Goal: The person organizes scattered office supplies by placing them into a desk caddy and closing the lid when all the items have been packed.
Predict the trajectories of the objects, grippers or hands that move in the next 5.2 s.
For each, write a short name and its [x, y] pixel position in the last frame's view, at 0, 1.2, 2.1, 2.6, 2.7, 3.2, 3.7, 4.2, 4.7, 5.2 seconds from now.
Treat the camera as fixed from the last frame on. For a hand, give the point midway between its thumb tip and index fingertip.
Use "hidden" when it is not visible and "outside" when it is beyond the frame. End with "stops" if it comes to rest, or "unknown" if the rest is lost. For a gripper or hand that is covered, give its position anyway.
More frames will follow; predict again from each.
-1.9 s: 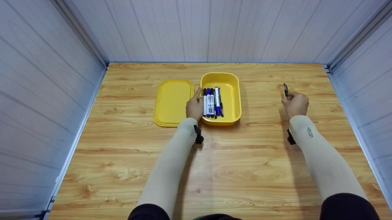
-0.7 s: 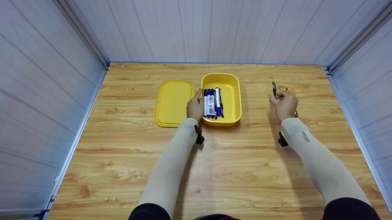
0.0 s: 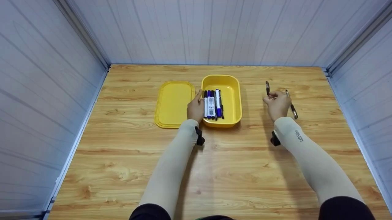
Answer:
black-capped clear pen: [269, 95] [254, 95] [244, 94] [239, 94] [238, 95] [234, 95] [232, 97] [227, 98] [223, 102] [222, 103]
right hand: [265, 94] [252, 91] [242, 91] [238, 91] [237, 91] [233, 93] [230, 94] [225, 96] [221, 100] [221, 101]

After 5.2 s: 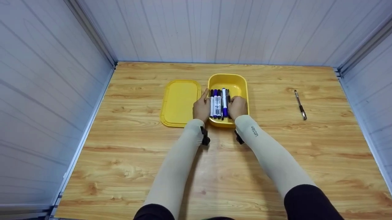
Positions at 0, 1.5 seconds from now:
right hand: [228, 101] [245, 90]

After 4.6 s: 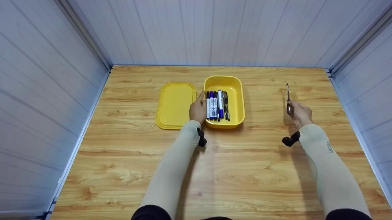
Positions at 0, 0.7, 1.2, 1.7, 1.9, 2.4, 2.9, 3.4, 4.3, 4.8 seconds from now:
black-capped clear pen: [288, 99] [285, 98] [281, 99] [275, 98] [273, 98] [266, 97] [259, 97] [254, 98] [245, 99] [241, 99]
right hand: [287, 101] [283, 99] [278, 98] [273, 98] [272, 98] [264, 97] [258, 97] [252, 98] [243, 99] [239, 99]

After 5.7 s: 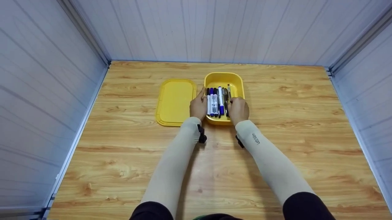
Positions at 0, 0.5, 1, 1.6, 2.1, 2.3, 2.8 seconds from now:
left hand: [203, 89] [203, 89] [204, 89] [198, 87] [153, 107] [154, 113] [154, 115]

